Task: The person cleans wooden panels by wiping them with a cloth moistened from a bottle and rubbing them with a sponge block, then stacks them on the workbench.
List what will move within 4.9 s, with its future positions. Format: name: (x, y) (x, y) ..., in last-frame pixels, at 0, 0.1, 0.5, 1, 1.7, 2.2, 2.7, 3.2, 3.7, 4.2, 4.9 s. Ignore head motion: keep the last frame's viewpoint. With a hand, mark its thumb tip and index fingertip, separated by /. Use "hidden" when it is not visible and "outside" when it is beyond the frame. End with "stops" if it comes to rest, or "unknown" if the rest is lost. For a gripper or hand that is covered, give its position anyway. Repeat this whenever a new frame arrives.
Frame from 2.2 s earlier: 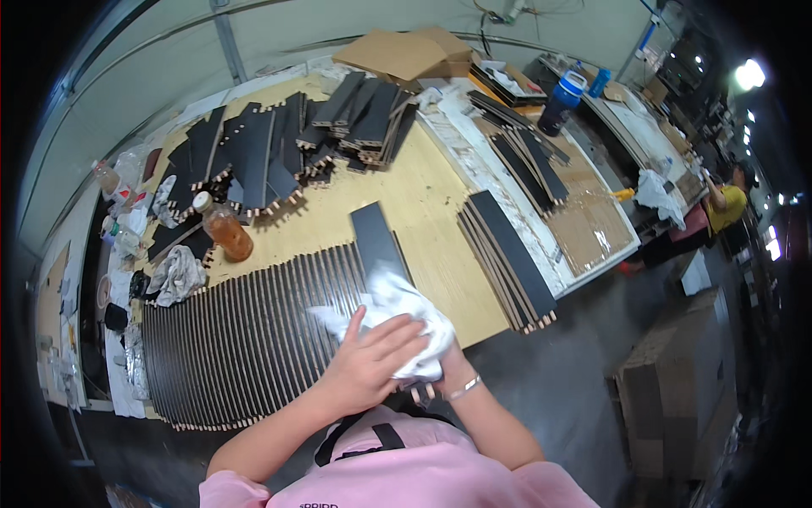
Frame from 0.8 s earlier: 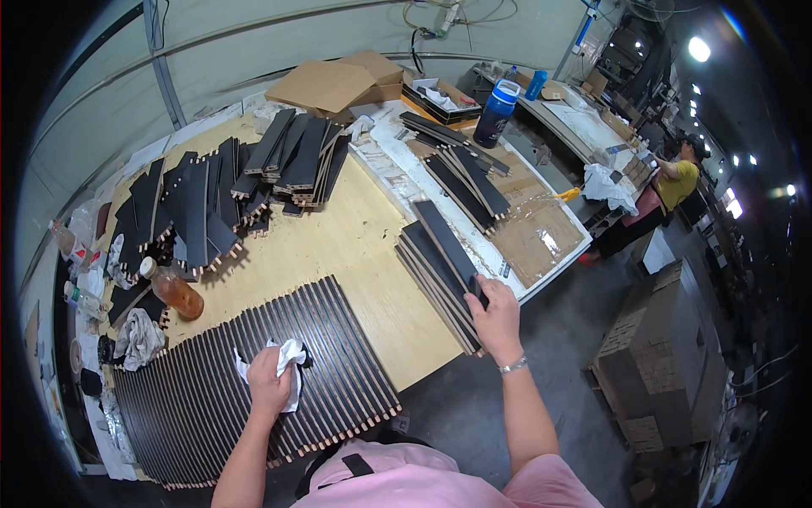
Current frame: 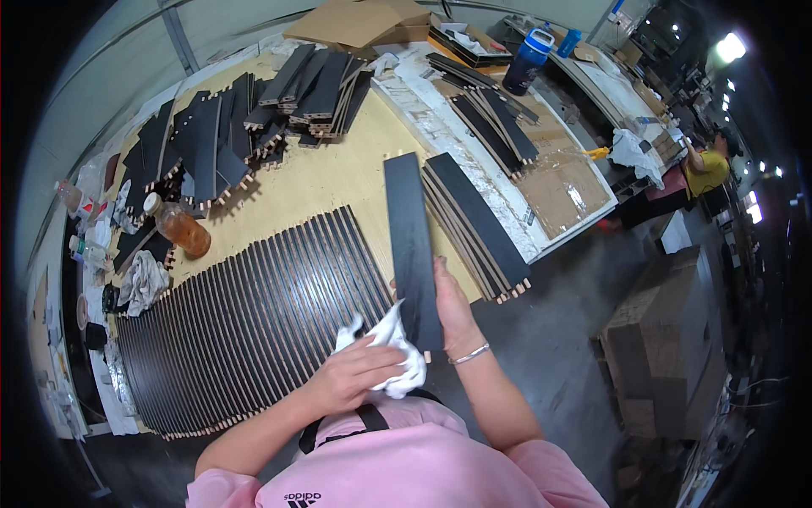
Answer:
white cloth: (393, 351) (359, 365) (334, 361) (277, 341) (285, 307) (328, 362) (400, 343) (339, 353) (322, 353) (384, 379) (369, 303)
black wooden panel with dowels: (412, 251) (421, 252) (383, 245) (366, 295) (387, 303) (500, 248) (481, 220) (470, 205) (484, 214) stops
black wooden panel with dowels: hidden hidden hidden hidden hidden hidden hidden hidden (388, 270) (410, 261) (374, 284)
left hand: (367, 378)/(401, 369) (343, 360)/(356, 341) (341, 329)/(342, 309) (297, 343)/(298, 322) (284, 294)/(283, 274) (308, 372)/(317, 347) (380, 374)/(413, 358) (323, 364)/(331, 339) (305, 353)/(310, 324) (364, 402)/(392, 390) (356, 331)/(370, 309)
right hand: (439, 259)/(399, 269) (448, 256)/(401, 272) (392, 271)/(374, 247) (375, 314)/(364, 286) (416, 276)/(366, 278) (529, 214)/(482, 205) (500, 192)/(463, 190) (458, 216)/(482, 187) (397, 287)/(392, 298) (429, 263)/(394, 278) (398, 301)/(367, 308)

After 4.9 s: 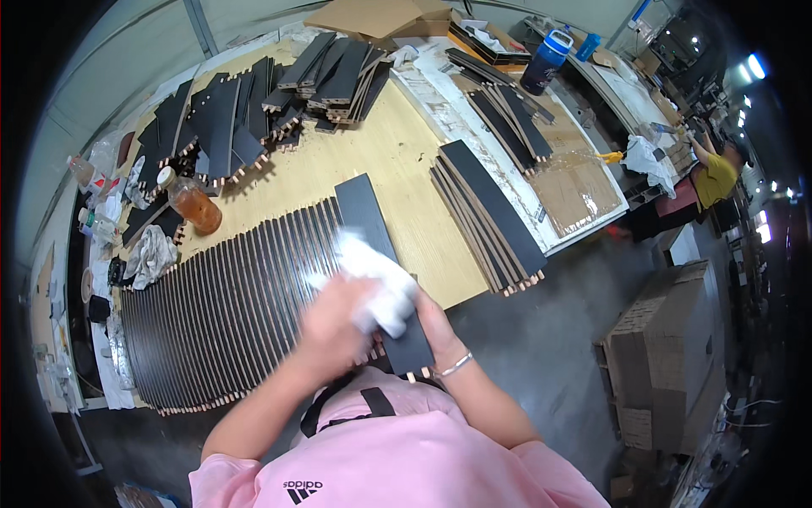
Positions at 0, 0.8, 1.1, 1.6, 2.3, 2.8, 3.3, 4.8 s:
white cloth: (376, 282) (314, 300) (296, 253) (389, 311) (275, 214) (285, 293) (279, 297) (263, 222)
black wooden panel with dowels: (381, 267) (335, 287) (361, 279) (398, 241) (376, 281) (428, 223) (429, 239) (429, 239)
black wooden panel with dowels: hidden hidden hidden hidden hidden hidden (382, 261) (339, 328)
left hand: (360, 309)/(375, 288) (323, 264)/(321, 249) (281, 223)/(292, 213) (371, 357)/(400, 345) (265, 213)/(270, 193) (276, 291)/(281, 272) (272, 293)/(278, 278) (260, 220)/(265, 203)
right hand: (403, 286)/(372, 291) (373, 327)/(366, 302) (388, 309)/(380, 283) (427, 253)/(390, 260) (400, 285)/(372, 295) (423, 247)/(438, 227) (392, 279)/(387, 286) (386, 333)/(353, 330)

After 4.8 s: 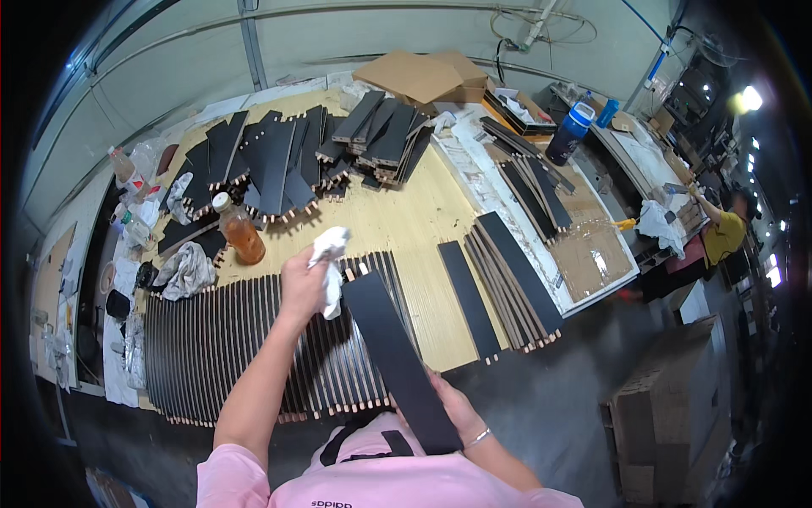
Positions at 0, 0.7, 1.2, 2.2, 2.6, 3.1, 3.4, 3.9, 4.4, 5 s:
white cloth: (330, 264) (360, 301) (406, 396) (340, 312) (339, 313) (337, 322) (408, 302) (434, 353) (425, 361) (356, 346)
black wooden panel with dowels: (401, 362) (425, 355) (465, 318) (469, 286) (469, 285) (475, 297) stops
black wooden panel with dowels: hidden hidden hidden hidden hidden (416, 320) (426, 324) (417, 318) (408, 350) (398, 359)
left hand: (329, 262)/(334, 248) (344, 276)/(353, 270) (382, 420)/(411, 416) (336, 320)/(343, 305) (337, 322)/(340, 307) (331, 318)/(335, 296) (404, 308)/(409, 273) (413, 387)/(443, 367) (403, 384)/(433, 367) (366, 318)/(367, 303)
right hand: (429, 374)/(399, 369) (425, 377)/(410, 362) (489, 312)/(450, 319) (464, 308)/(481, 288) (459, 309)/(475, 284) (421, 332)/(421, 343) (439, 325)/(429, 307) (444, 334)/(421, 323) (437, 365)/(413, 360) (421, 378)/(416, 351)

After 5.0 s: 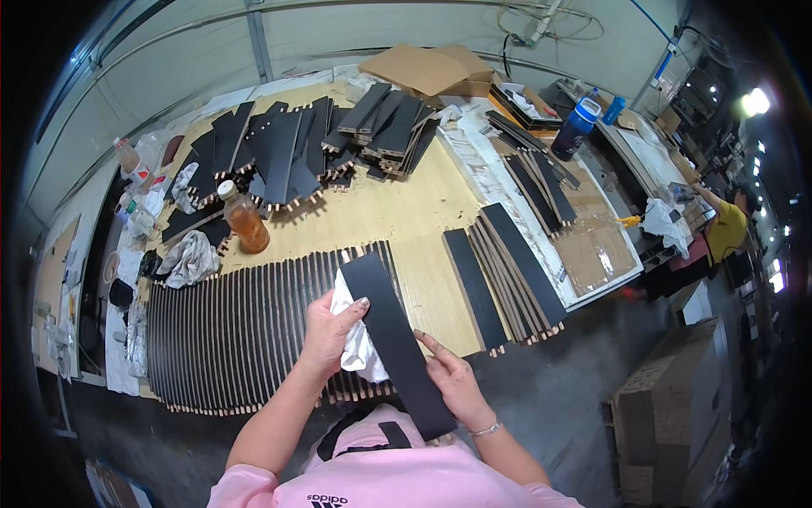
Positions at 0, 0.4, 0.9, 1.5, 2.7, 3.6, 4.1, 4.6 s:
white cloth: (355, 333) (340, 308) (283, 311) (268, 318) stops
black wooden panel with dowels: (397, 345) (407, 325) (361, 331) (211, 332) (208, 342) (277, 343) (324, 320) (339, 324)
yellow sponge block: hidden hidden hidden (122, 318) (161, 323) (233, 367) (257, 422) (260, 403)
left hand: (365, 304)/(366, 289) (330, 292)/(332, 282) (272, 341)/(269, 328) (117, 337)/(116, 334) (159, 332)/(156, 301) (240, 377)/(232, 351) (261, 432)/(261, 410) (266, 416)/(261, 394)
right hand: (420, 366)/(416, 339) (404, 376)/(432, 327) (363, 374)/(372, 343) (210, 364)/(218, 342) (203, 378)/(213, 356) (278, 368)/(285, 351) (320, 332)/(329, 317) (338, 331)/(343, 321)

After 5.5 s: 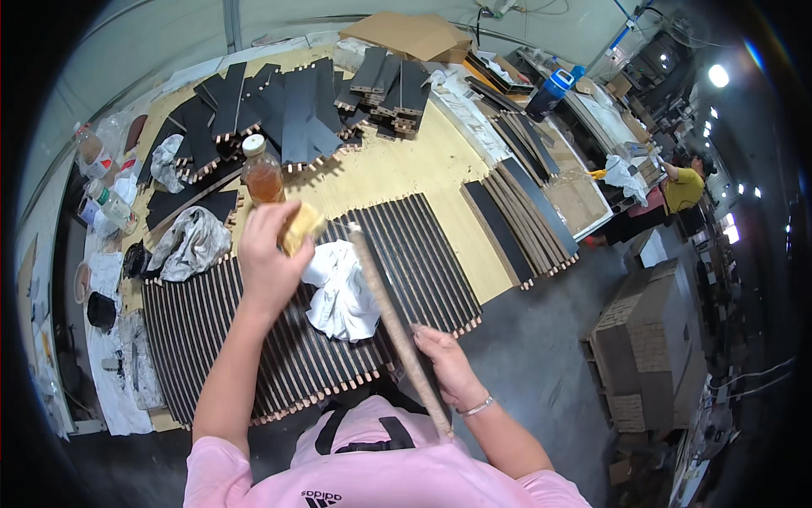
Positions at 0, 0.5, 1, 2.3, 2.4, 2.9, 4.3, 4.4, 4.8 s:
white cloth: (340, 292) (340, 292) (340, 292) (340, 292) (340, 292) (350, 283) (281, 258) (280, 276) (278, 305)
black wooden panel with dowels: (400, 330) (398, 334) (386, 337) (385, 330) (400, 321) (419, 301) (368, 316) (373, 306) (366, 314)
yellow sponge block: (302, 229) (361, 283) (166, 287) (131, 327) stops
stained gray-white rag: (192, 243) (192, 243) (192, 243) (298, 217) (273, 227) (205, 201) stops
left hand: (306, 244)/(302, 211) (363, 294)/(356, 260) (166, 293)/(153, 277) (313, 236)/(311, 217) (263, 201)/(259, 192) (354, 325)/(359, 276) (277, 261)/(279, 241) (261, 265)/(274, 247) (246, 304)/(258, 285)
right hand: (415, 336)/(401, 329) (399, 337)/(387, 361) (392, 352)/(368, 360) (389, 341)/(346, 349) (402, 341)/(358, 344) (412, 314)/(376, 305) (374, 321)/(362, 320) (369, 313)/(367, 316) (317, 266)/(319, 255)

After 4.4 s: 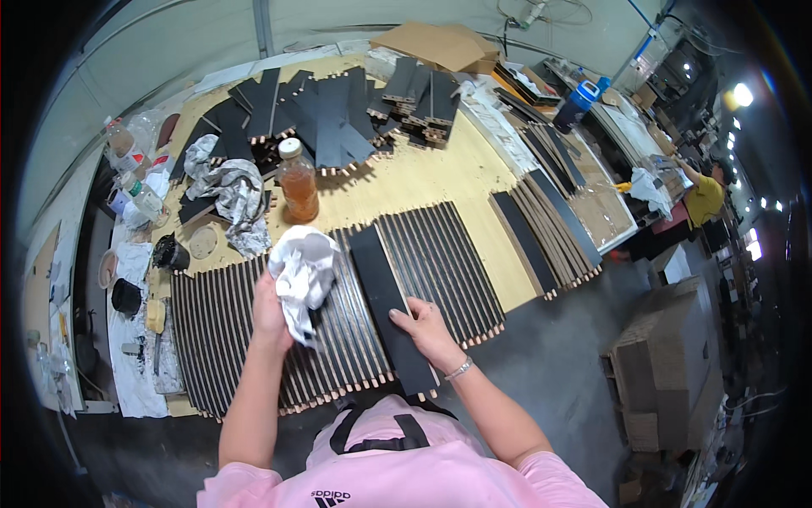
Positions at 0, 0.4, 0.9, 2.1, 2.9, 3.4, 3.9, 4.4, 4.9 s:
white cloth: (303, 277) (289, 302) (256, 305) (242, 310) (258, 314) (259, 313) (232, 320) (263, 310) (312, 252)
bottle of amber liquid: (298, 183) (298, 183) (298, 183) (289, 182) (306, 272) (308, 263) (264, 193) (278, 188) (278, 188)
left hand: (285, 266)/(299, 248) (269, 303)/(281, 285) (276, 327)/(274, 319) (222, 323)/(217, 298) (254, 284)/(253, 263) (254, 288)/(251, 267) (216, 321)/(209, 297) (254, 312)/(250, 285) (354, 263)/(364, 253)
right hand: (390, 315)/(387, 318) (340, 268)/(342, 258) (285, 262)/(280, 262) (280, 206)/(295, 173) (335, 283)/(318, 245) (335, 275)/(319, 242) (254, 223)/(262, 175) (341, 242)/(356, 215) (390, 365)/(416, 340)

